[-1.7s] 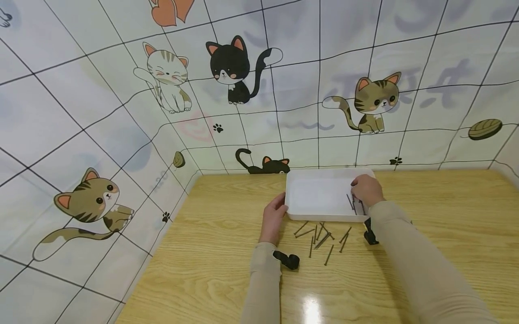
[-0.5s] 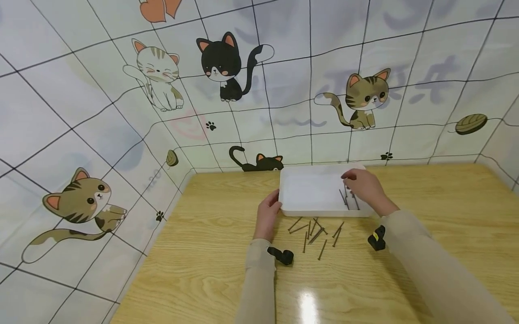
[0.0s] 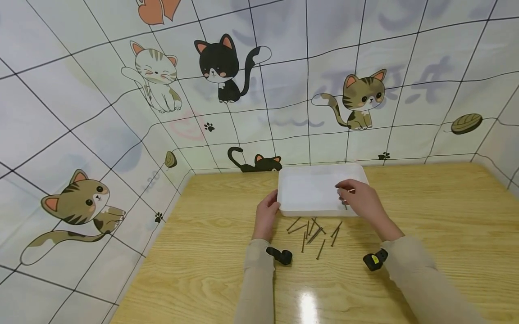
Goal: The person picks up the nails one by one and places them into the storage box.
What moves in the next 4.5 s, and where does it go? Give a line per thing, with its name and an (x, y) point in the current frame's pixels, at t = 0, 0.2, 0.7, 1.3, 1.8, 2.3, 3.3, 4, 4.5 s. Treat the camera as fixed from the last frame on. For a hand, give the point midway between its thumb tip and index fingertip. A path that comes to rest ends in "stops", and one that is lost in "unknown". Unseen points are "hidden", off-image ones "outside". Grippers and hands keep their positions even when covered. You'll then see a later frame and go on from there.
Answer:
dark metal nail: (337, 229) (337, 229) (337, 229) (337, 229) (337, 229) (337, 229) (335, 242) (332, 241) (330, 245)
right hand: (341, 188) (341, 193) (338, 203) (330, 222) (333, 225) (336, 230) (336, 229) (342, 235) (340, 241)

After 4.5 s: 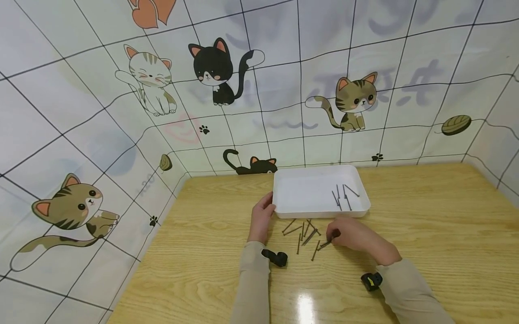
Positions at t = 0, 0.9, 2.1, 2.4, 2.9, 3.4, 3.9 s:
dark metal nail: (325, 244) (327, 229) (327, 201) (329, 192) stops
right hand: (334, 242) (334, 232) (329, 203) (331, 193) (334, 188) stops

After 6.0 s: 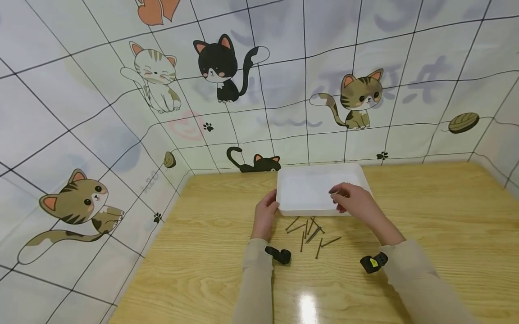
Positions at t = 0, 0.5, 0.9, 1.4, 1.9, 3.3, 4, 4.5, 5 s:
dark metal nail: (311, 236) (311, 236) (311, 236) (311, 236) (314, 237) (315, 235) (317, 232) (316, 221) (313, 198)
right hand: (334, 196) (327, 213) (325, 224) (322, 230) (322, 237) (327, 234) (326, 231) (319, 221) (324, 198)

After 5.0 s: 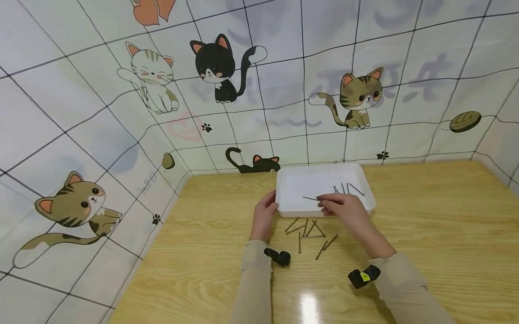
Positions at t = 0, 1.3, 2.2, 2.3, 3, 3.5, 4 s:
dark metal nail: (312, 199) (325, 169) (332, 187) (332, 188) (331, 194) (332, 193) hidden
right hand: (323, 199) (333, 168) (334, 183) (335, 185) (333, 196) (333, 191) (332, 191)

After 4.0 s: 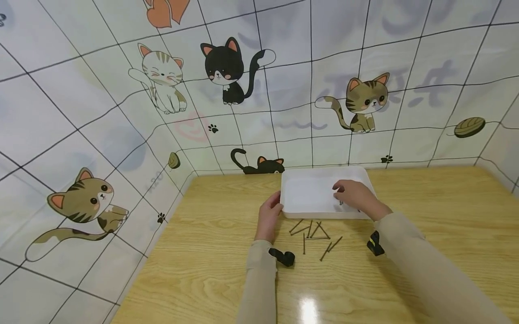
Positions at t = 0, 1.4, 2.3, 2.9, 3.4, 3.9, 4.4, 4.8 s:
right hand: (337, 193) (329, 219) (319, 246) (325, 254) (331, 252) (336, 247) stops

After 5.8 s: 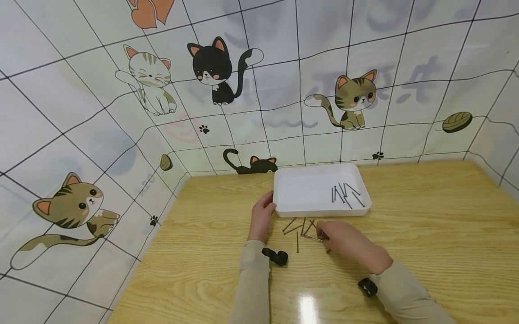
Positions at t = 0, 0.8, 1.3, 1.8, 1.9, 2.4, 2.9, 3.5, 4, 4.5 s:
dark metal nail: (316, 239) (311, 213) (320, 195) (324, 183) (324, 183) (326, 176) (326, 182) (328, 186) (330, 186) (327, 191)
right hand: (324, 240) (319, 222) (323, 202) (328, 180) (328, 179) (331, 172) (329, 177) (332, 181) (333, 185) (332, 186)

